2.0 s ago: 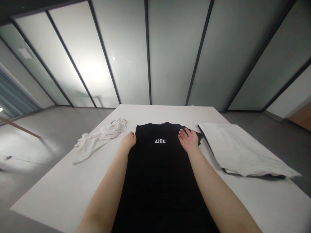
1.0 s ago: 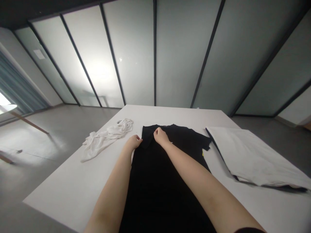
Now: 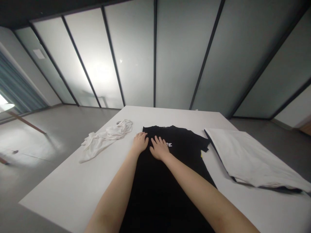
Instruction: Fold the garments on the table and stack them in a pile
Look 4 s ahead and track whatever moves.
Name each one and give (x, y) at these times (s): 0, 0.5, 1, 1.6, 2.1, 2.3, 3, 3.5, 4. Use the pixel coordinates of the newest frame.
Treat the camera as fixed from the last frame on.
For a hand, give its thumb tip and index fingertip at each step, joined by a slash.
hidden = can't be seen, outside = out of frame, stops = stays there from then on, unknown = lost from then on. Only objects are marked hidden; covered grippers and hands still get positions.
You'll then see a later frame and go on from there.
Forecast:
right hand: (151, 147)/(151, 139) (165, 140)/(165, 137) (200, 139)/(203, 139) (189, 125)/(189, 129) (184, 139)/(185, 140) (183, 142)/(184, 142) (183, 136)/(180, 134) (183, 135)/(184, 133) (189, 134)/(190, 134)

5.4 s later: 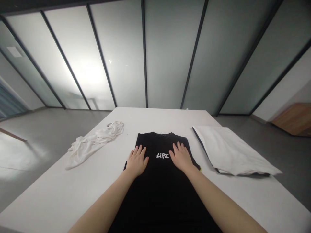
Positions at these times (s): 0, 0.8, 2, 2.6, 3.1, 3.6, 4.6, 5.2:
black printed T-shirt: (161, 184) (161, 183) (161, 185) (161, 182) (161, 182) (158, 158) stops
left hand: (147, 157)/(145, 148) (153, 140)/(148, 134) (156, 157)/(150, 146) (136, 144)/(136, 140) (141, 132)/(141, 135) (142, 124)/(137, 120) (152, 174)/(148, 159) (147, 149)/(140, 140)
right hand: (170, 151)/(174, 144) (166, 143)/(169, 136) (166, 151)/(170, 143) (185, 143)/(185, 138) (183, 140)/(184, 143) (176, 125)/(177, 120) (168, 182)/(168, 164) (167, 143)/(170, 136)

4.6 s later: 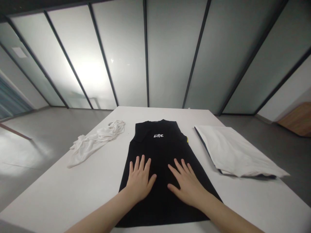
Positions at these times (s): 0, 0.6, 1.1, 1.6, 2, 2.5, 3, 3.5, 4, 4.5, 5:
black printed T-shirt: (160, 159) (160, 159) (160, 159) (158, 151) (158, 154) (161, 162) stops
left hand: (153, 174)/(149, 159) (148, 149)/(141, 140) (148, 146)/(141, 139) (146, 139)/(141, 132) (144, 147)/(139, 139) (145, 165)/(141, 154) (149, 182)/(145, 166) (155, 184)/(153, 167) (146, 174)/(142, 160) outside/(177, 191) (188, 163)/(185, 155)
right hand: (169, 183)/(169, 164) (169, 143)/(172, 136) (167, 141)/(171, 136) (164, 137)/(169, 132) (168, 138)/(164, 136) (170, 166)/(170, 155) (177, 181)/(179, 165) (170, 184)/(168, 169) (179, 174)/(180, 160) (183, 201)/(174, 171) (194, 169)/(192, 165)

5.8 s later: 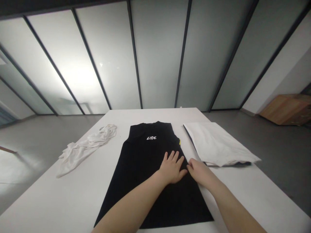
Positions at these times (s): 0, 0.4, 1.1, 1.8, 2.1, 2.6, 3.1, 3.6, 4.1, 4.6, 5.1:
left hand: (188, 171)/(184, 157) (189, 174)/(186, 158) (185, 169)/(186, 161) (188, 168)/(187, 163) (186, 155)/(181, 151) (184, 148)/(182, 142) (186, 144)/(181, 139) (177, 138)/(177, 133) (161, 134)/(158, 136) (161, 134)/(159, 130) (155, 136)/(157, 132)
right hand: (189, 165)/(189, 168) (191, 164)/(190, 166) (188, 172)/(192, 173) (196, 186)/(196, 184) (198, 188)/(194, 184) (197, 190)/(194, 185) (188, 182)/(188, 173) (185, 182)/(178, 167) (170, 203)/(156, 183) (170, 207)/(156, 198) (174, 223)/(159, 214)

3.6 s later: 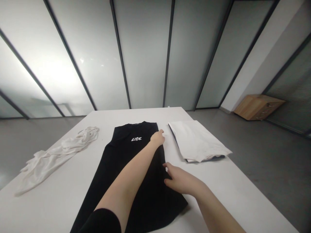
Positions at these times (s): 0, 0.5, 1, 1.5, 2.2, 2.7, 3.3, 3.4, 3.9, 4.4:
black printed T-shirt: (135, 164) (133, 165) (131, 166) (131, 166) (130, 166) stops
left hand: (162, 138)/(163, 133) (147, 135)/(143, 137) (147, 135)/(145, 131) (141, 137)/(143, 132) (143, 137)/(141, 134) (142, 135)/(140, 131) (146, 137)/(147, 133) (151, 142)/(151, 138) (153, 147)/(150, 138) (151, 143)/(148, 136)
right hand: (168, 182)/(162, 167) (152, 207)/(138, 187) (151, 211)/(137, 204) (155, 227)/(140, 220) (145, 210)/(136, 213) (147, 214)/(143, 219) (148, 207)/(139, 215) (147, 192)/(138, 193) (136, 221)/(135, 185) outside/(128, 207)

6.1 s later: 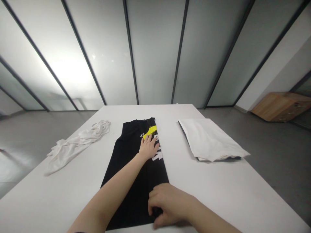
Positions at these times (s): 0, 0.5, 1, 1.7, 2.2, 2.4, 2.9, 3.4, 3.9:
black printed T-shirt: (138, 160) (138, 161) (134, 172) (135, 173) (135, 173) (135, 173) (135, 173) (135, 173) (135, 170)
left hand: (158, 144)/(156, 138) (165, 152)/(161, 142) (166, 175)/(162, 158) (158, 165)/(153, 151) (160, 165)/(153, 152) (160, 165)/(154, 152) (160, 166)/(155, 157) (161, 180)/(156, 170) (146, 180)/(143, 174)
right hand: (155, 229)/(151, 218) (156, 200)/(158, 199) (166, 158)/(168, 166) (158, 150)/(153, 146) (150, 135)/(152, 129) (149, 132)/(152, 126) (149, 129)/(150, 125) (149, 144)/(147, 141) (145, 161)/(148, 149)

